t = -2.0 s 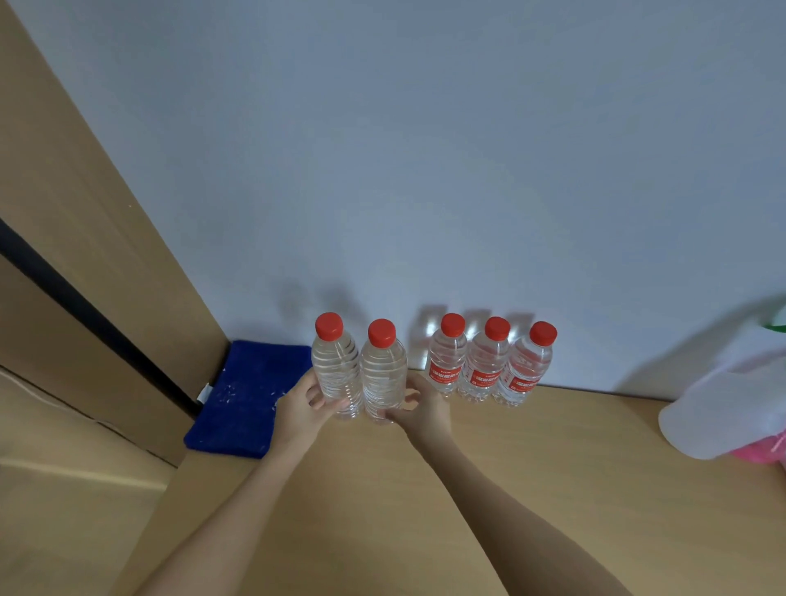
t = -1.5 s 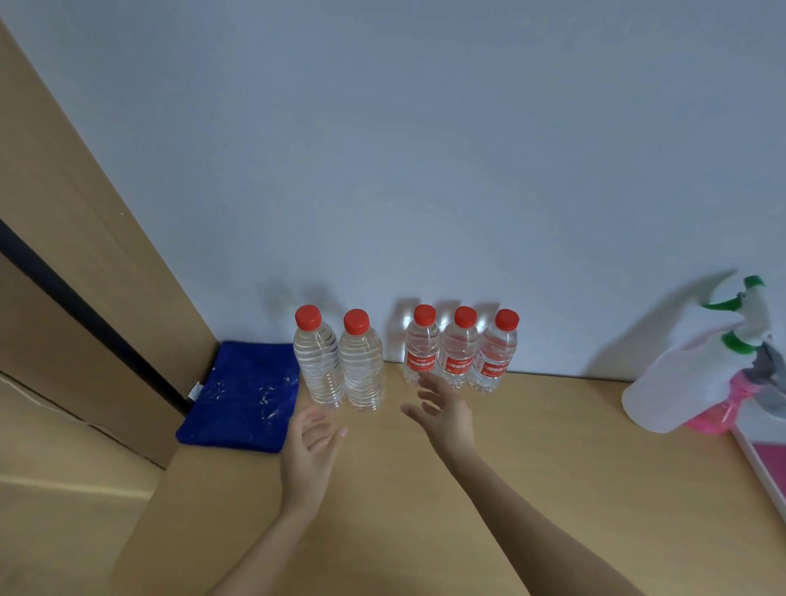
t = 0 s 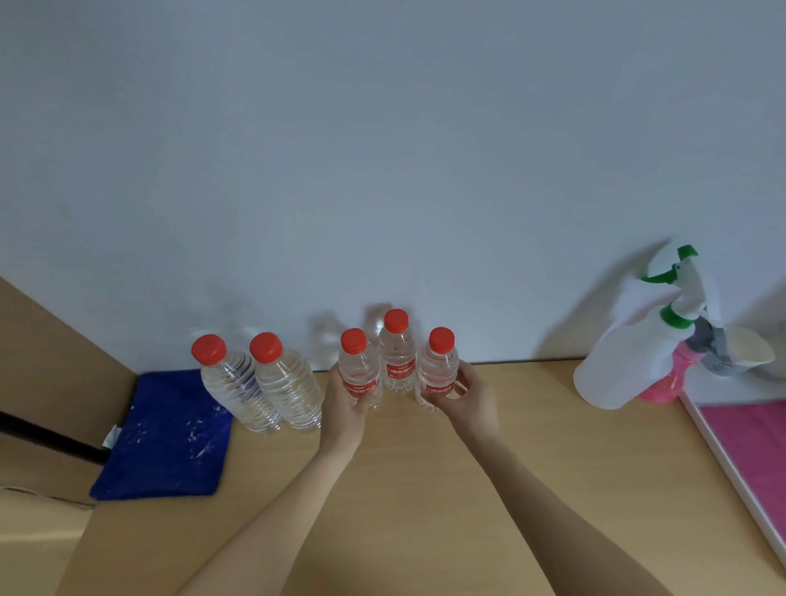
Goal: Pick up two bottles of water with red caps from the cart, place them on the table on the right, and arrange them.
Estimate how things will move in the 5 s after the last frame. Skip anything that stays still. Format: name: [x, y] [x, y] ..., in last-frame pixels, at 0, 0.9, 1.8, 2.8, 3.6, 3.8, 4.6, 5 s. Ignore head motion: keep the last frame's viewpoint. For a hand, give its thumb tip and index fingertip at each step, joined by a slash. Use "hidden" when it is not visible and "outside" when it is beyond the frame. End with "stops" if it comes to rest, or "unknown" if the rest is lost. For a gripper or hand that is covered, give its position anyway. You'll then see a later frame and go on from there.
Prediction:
small red-labeled water bottle: [360, 370] [299, 460] [241, 439] stops
small red-labeled water bottle: [397, 353] [397, 353] [397, 353] [397, 353] [395, 399] [390, 434] [245, 513] [245, 515]
small red-labeled water bottle: [437, 367] [380, 458] [286, 440] stops
left hand: [378, 387]/[358, 362] [322, 476]/[298, 449] [265, 455]/[236, 416] [381, 403]/[365, 385] [396, 413]/[386, 389] [391, 454]/[372, 421] [239, 542]/[230, 492] [167, 472]/[174, 441]
right hand: [421, 397]/[437, 365] [370, 494]/[381, 448] [276, 477]/[290, 428] [403, 389]/[428, 352] [399, 430]/[399, 394] [394, 467]/[394, 428] [250, 551]/[262, 498] [341, 482]/[347, 449]

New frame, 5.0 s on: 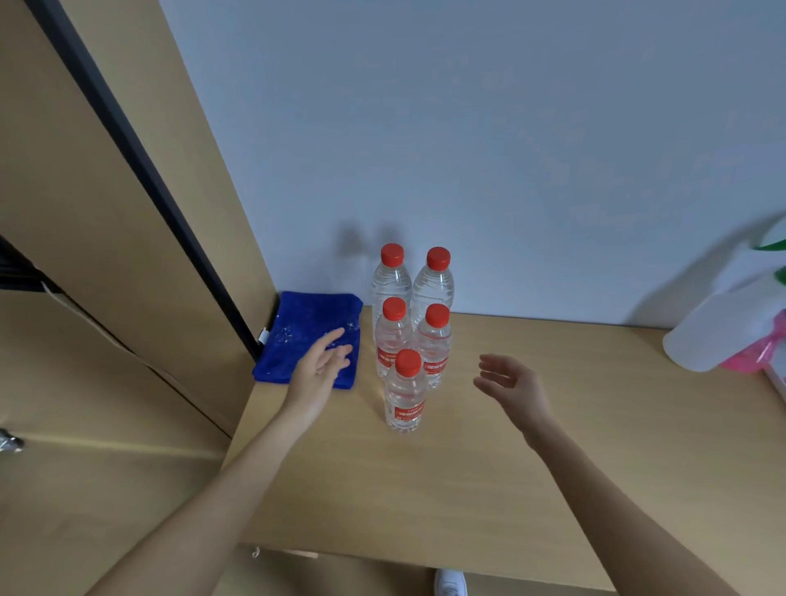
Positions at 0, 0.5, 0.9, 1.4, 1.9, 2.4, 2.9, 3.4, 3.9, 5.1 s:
tall unlabeled red-capped water bottle: [391, 284] [391, 284] [392, 289] [415, 281] [485, 278] [499, 282] [491, 286] [505, 283] stops
tall unlabeled red-capped water bottle: [432, 288] [432, 288] [431, 289] [451, 284] [526, 281] [555, 275] [548, 284] stops
left hand: [345, 350]/[343, 331] [377, 297]/[369, 267] [394, 285]/[395, 262] [422, 277]/[423, 254] [500, 273]/[491, 255] [510, 278]/[505, 254] [491, 302]/[485, 268] [501, 301]/[485, 276] [500, 288]/[480, 281] [395, 362]/[394, 320]
right hand: [474, 383]/[479, 360] [455, 309]/[464, 282] [429, 288]/[432, 254] [450, 280]/[451, 260] [522, 275]/[526, 252] [542, 267]/[558, 244] [535, 314]/[550, 280] [537, 312]/[548, 283] [535, 315]/[557, 286] [422, 368]/[438, 321]

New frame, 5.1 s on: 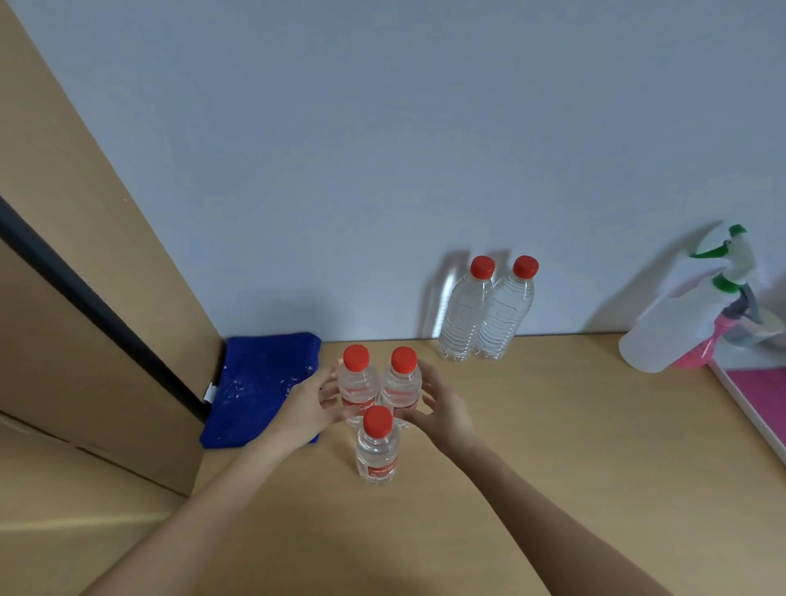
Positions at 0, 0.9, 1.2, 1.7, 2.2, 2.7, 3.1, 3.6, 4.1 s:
small red-labeled water bottle: [359, 385] [425, 365] [436, 365] [437, 364] [437, 364] [437, 364] [437, 364] [454, 359] [473, 350]
small red-labeled water bottle: [377, 446] [377, 446] [377, 446] [377, 446] [398, 440] [482, 448] stops
small red-labeled water bottle: [400, 385] [468, 367] [489, 363] [489, 364] [489, 364] [489, 364] [489, 364] [492, 360] [509, 349]
left hand: [363, 412]/[357, 363] [439, 394]/[426, 356] [443, 393]/[435, 356] [360, 418]/[372, 380] [390, 474]/[383, 426] [464, 480]/[463, 432] [422, 415]/[404, 373] [466, 393]/[438, 368] [480, 384]/[456, 361]
right hand: [393, 413]/[405, 361] [458, 396]/[469, 360] [477, 389]/[491, 356] [457, 434]/[484, 393] [400, 469]/[404, 423] [481, 479]/[487, 435] [490, 418]/[506, 380] [471, 395]/[488, 363] [488, 385]/[507, 357]

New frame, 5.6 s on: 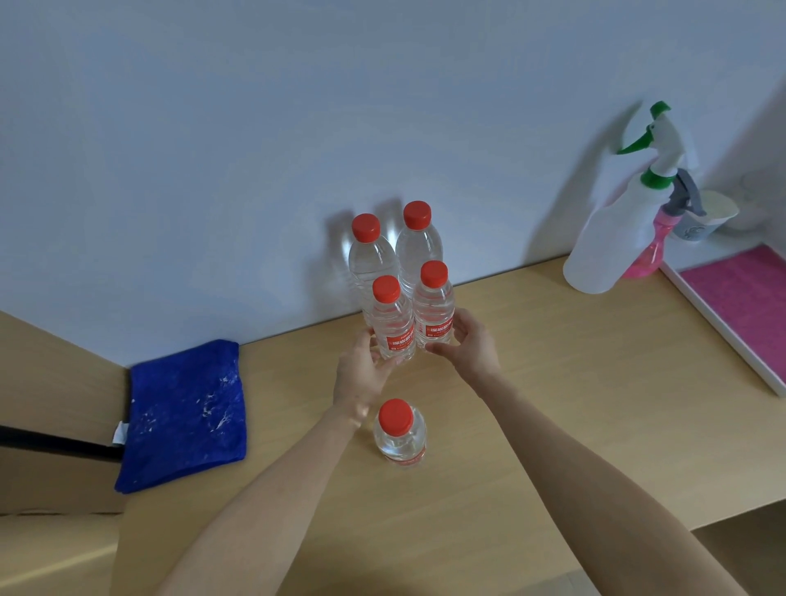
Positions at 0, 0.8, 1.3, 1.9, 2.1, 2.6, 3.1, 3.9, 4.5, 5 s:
small red-labeled water bottle: [400, 433] [400, 433] [400, 433] [401, 430] [405, 423] [428, 356] [423, 342] [424, 343] [427, 351] [427, 351]
left hand: [407, 354]/[385, 332] [402, 355]/[390, 332] [355, 393]/[345, 362] [405, 487]/[385, 429] [412, 463]/[398, 433] [437, 397]/[421, 380] [433, 380]/[413, 378] [431, 379]/[413, 367] [385, 416]/[371, 390] outside
right hand: [422, 349]/[436, 316] [433, 353]/[431, 312] [440, 370]/[467, 314] [417, 473]/[406, 417] [414, 470]/[409, 416] [436, 397]/[439, 360] [440, 375]/[439, 353] [438, 377]/[435, 349] [438, 410]/[445, 366] outside

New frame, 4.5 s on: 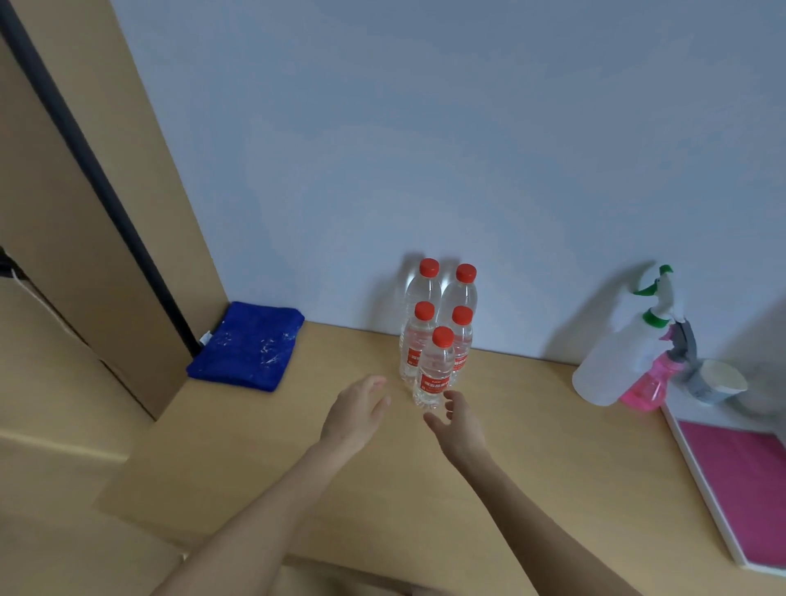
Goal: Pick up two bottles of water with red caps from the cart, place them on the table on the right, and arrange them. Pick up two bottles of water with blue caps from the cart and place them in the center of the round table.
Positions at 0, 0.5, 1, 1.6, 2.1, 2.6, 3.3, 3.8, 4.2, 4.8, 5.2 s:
left hand: [386, 394]/[384, 375] [72, 489]/[62, 446] outside outside outside outside outside outside outside outside outside
right hand: [424, 413]/[444, 389] [120, 475]/[143, 419] outside outside outside outside outside outside outside outside outside

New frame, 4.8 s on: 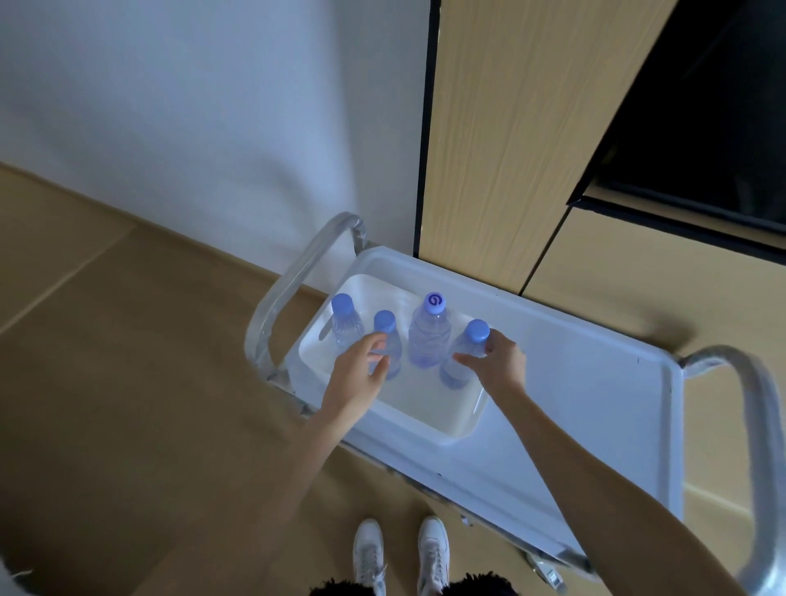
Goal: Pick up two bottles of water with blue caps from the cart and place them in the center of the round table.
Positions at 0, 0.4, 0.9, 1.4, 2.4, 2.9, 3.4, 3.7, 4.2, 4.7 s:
small blue-capped water bottle: [387, 343] [387, 343] [387, 345] [387, 332] outside hidden hidden hidden hidden hidden
left hand: [387, 356]/[384, 338] [377, 341]/[369, 321] [396, 342]/[387, 328] [400, 327]/[382, 332] unknown

